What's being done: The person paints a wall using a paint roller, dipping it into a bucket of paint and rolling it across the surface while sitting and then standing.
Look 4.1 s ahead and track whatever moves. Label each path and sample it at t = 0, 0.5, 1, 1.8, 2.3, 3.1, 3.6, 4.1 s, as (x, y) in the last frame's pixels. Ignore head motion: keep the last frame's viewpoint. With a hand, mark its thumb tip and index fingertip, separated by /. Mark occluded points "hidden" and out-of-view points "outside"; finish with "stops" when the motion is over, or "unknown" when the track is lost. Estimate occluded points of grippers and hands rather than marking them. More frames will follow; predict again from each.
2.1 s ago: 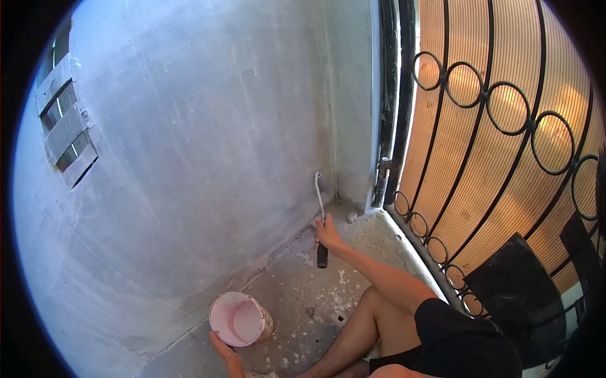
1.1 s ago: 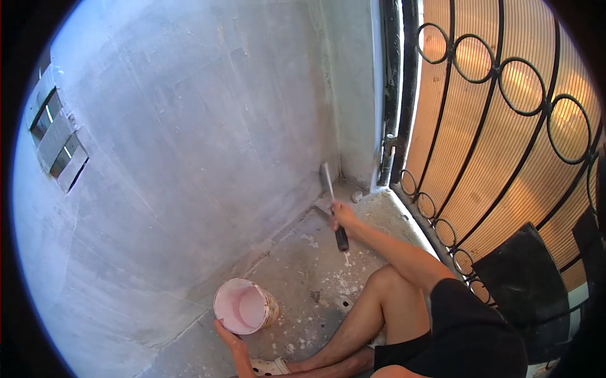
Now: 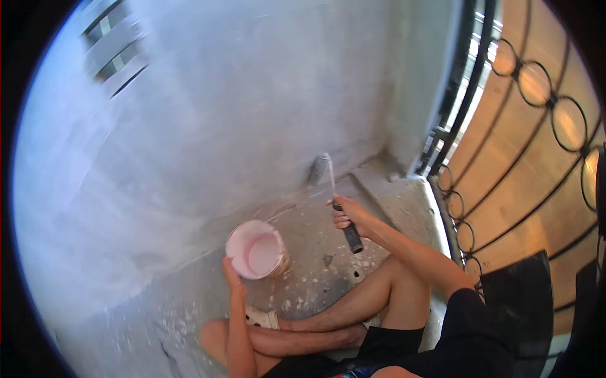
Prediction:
paint roller with black handle: (333, 192) (266, 259) (272, 266) (288, 262) (289, 263) (288, 265) (284, 259) (280, 246)
small plastic paint bucket: (258, 250) (246, 258) (248, 262) (253, 265) (255, 265) (257, 263) (256, 259) (249, 257)
left hand: (227, 257)/(234, 257) (224, 267)/(229, 271) (226, 266)/(225, 271) (245, 268)/(236, 269) (250, 270)/(240, 268) (253, 269)/(243, 267) (244, 265)/(236, 268) (232, 262)/(229, 267)
right hand: (336, 196)/(330, 205) (307, 269)/(294, 248) (312, 276)/(296, 260) (319, 275)/(304, 261) (321, 278)/(301, 260) (317, 276)/(299, 260) (315, 273)/(300, 258) (318, 256)/(315, 248)

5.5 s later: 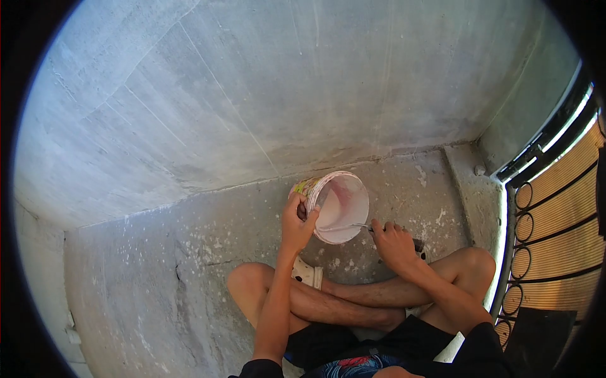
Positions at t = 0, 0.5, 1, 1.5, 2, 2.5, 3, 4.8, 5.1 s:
paint roller with black handle: (352, 226) (355, 226) (355, 226) (347, 215) (356, 206) (344, 214) (338, 211) (37, 130) hidden
small plastic paint bucket: (331, 206) (334, 206) (334, 206) (322, 199) (309, 200) (299, 206) (299, 206) (66, 215) hidden
left hand: (317, 207)/(307, 210) (322, 208)/(310, 210) (322, 208)/(310, 210) (297, 200)/(292, 206) (278, 204)/(279, 210) (261, 232)/(253, 227) (276, 367)/(270, 367) (165, 333)/(177, 331) unknown
right hand: (382, 237)/(379, 224) (381, 242)/(376, 228) (382, 239)/(375, 222) (383, 228)/(386, 223) (379, 231)/(378, 236) (367, 242)/(368, 244) (357, 241)/(369, 237) unknown

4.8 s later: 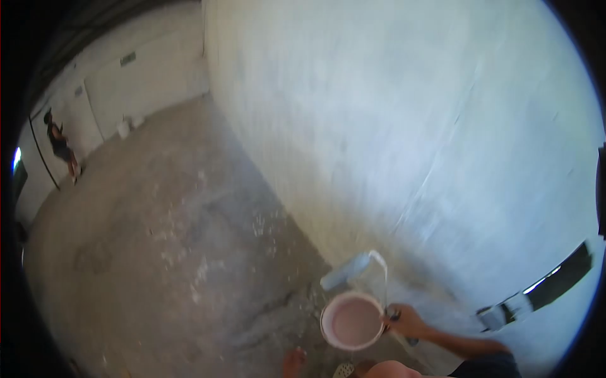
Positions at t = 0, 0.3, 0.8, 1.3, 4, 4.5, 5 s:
paint roller with black handle: (384, 279) (418, 249) (473, 128) hidden hidden hidden hidden
small plastic paint bucket: (353, 322) (348, 319) (245, 254) (178, 220) hidden hidden hidden
left hand: (300, 352)/(302, 353) (306, 310)/(298, 309) (196, 234)/(196, 223) (140, 200)/(140, 196) unknown
right hand: (382, 318)/(384, 318) (402, 322)/(404, 326) (420, 157)/(416, 224) unknown

